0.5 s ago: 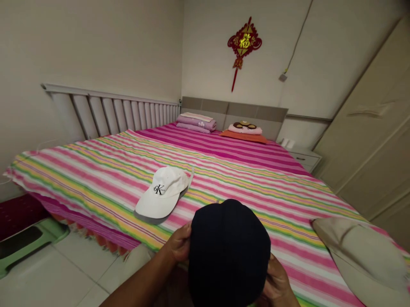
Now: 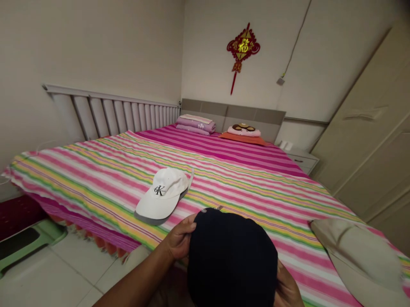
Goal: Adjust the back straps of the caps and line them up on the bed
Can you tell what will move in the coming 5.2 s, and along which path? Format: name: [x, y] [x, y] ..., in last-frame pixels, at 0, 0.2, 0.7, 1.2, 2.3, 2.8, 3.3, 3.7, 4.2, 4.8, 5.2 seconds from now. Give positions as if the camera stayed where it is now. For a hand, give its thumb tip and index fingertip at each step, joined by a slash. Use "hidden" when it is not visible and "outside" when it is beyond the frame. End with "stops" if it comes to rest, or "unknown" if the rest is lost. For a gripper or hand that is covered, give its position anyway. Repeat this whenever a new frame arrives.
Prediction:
navy baseball cap: [232, 258] [230, 266] [228, 286] [227, 298] [224, 293] [224, 292] [226, 294] [225, 294] [224, 293] [219, 293] [219, 292]
left hand: [198, 227]/[207, 218] [198, 236]/[209, 224] [219, 243]/[224, 231] [234, 243]/[238, 238] [225, 230]/[227, 227] [228, 231]/[231, 227] [231, 240]/[231, 229] [233, 243]/[233, 231] [233, 246]/[233, 234] [228, 245]/[228, 236] [227, 249]/[230, 240]
right hand: [271, 263]/[265, 253] [274, 263]/[263, 258] [284, 278]/[278, 281] [265, 243]/[258, 253] [251, 236]/[251, 253] [247, 238]/[248, 254] [245, 236]/[246, 254] [242, 236]/[245, 254] [239, 236]/[242, 253] [239, 239]/[239, 252] [242, 237]/[236, 249]

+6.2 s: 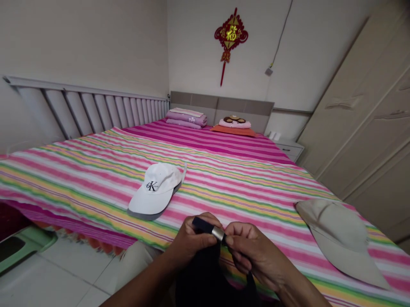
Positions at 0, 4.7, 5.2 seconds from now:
navy baseball cap: [210, 278] hidden [264, 242]

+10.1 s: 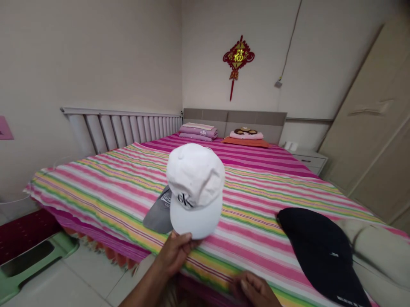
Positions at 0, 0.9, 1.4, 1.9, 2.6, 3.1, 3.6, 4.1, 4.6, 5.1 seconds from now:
white CK baseball cap: [195, 191] [247, 266] [257, 273] [260, 284] [260, 303] [241, 306] [242, 304] outside [242, 305] [241, 299]
left hand: [192, 233]/[192, 216] [217, 240]/[232, 248] [219, 220]/[242, 229] [223, 242]/[231, 229] [235, 242]/[233, 241] [247, 250]/[243, 246] [263, 261]/[254, 254] [258, 251]/[258, 245] [256, 245]/[256, 241] [257, 249]/[255, 240]
right hand: [243, 275]/[234, 277] [283, 241]/[250, 243] [309, 267]/[281, 263] [304, 283]/[288, 286] [330, 296]/[302, 290] [307, 260]/[299, 279] [266, 257]/[267, 268] [282, 245]/[283, 270] [275, 258]/[286, 285] [274, 256]/[282, 284]

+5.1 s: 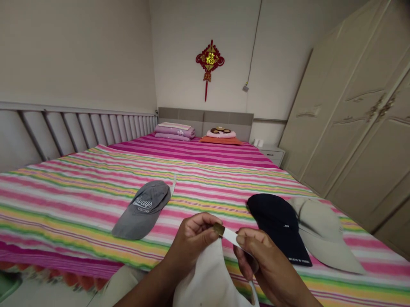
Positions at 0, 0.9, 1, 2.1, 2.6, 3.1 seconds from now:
white CK baseball cap: [208, 280] [213, 297] [213, 302] outside outside outside
left hand: [220, 232]/[220, 225] [224, 246]/[225, 238] [224, 250]/[225, 238] [220, 251]/[221, 243] [215, 242]/[227, 241] [218, 245]/[217, 247]
right hand: [234, 235]/[240, 257] [235, 249]/[243, 245] [233, 250]/[244, 246] [230, 248]/[235, 257] [231, 247]/[238, 254] [237, 241]/[238, 258]

